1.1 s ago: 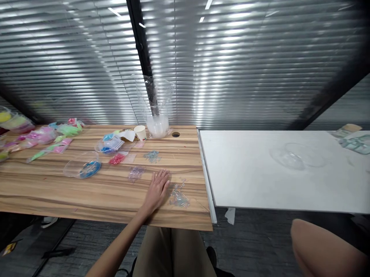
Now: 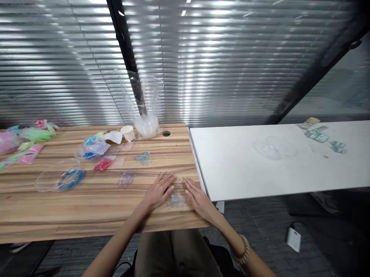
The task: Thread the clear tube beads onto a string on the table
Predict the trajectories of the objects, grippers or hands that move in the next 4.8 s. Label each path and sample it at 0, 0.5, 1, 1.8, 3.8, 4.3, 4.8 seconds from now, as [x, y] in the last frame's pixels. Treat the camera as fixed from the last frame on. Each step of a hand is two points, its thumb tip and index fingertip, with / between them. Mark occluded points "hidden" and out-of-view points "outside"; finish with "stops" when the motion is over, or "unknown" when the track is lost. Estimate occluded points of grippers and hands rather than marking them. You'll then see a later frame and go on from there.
left hand: [174, 188]/[178, 178] [175, 192]/[182, 183] [175, 194]/[182, 188] [159, 174]/[164, 169] [136, 188]/[135, 174] [129, 202]/[123, 186] [130, 200]/[121, 185]
right hand: [188, 193]/[183, 181] [184, 193]/[179, 180] [184, 190]/[178, 181] [180, 190]/[172, 181] unknown

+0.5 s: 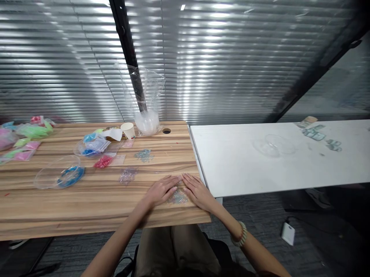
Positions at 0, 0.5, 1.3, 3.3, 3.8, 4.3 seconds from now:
left hand: [177, 188]/[183, 180] [176, 190]/[183, 184] [160, 171]/[165, 167] [137, 185]/[136, 172] [130, 199]/[124, 183] [132, 197]/[122, 182]

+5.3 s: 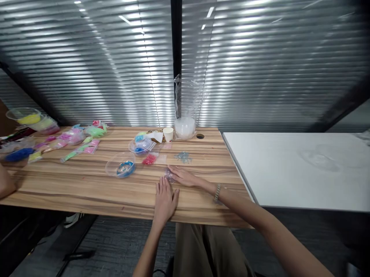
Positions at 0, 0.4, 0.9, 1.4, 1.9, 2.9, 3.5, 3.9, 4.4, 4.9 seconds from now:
pile of clear bluish beads: [222, 194] [222, 194] [222, 194] [221, 193] [221, 192] [211, 184] stops
left hand: [177, 190]/[168, 178] [183, 193]/[174, 176] [214, 201]/[215, 183] [212, 198]/[207, 177] [213, 192]/[214, 174] [208, 170]/[211, 164] [212, 172]/[212, 167] [206, 172]/[207, 168] [193, 159]/[193, 159] [205, 178]/[204, 178]
right hand: [173, 175]/[172, 168] [233, 177]/[224, 169] [233, 195]/[231, 179] [232, 199]/[230, 181] [228, 199]/[227, 181] [209, 179]/[211, 160] [213, 160]/[212, 164] [219, 157]/[215, 157] stops

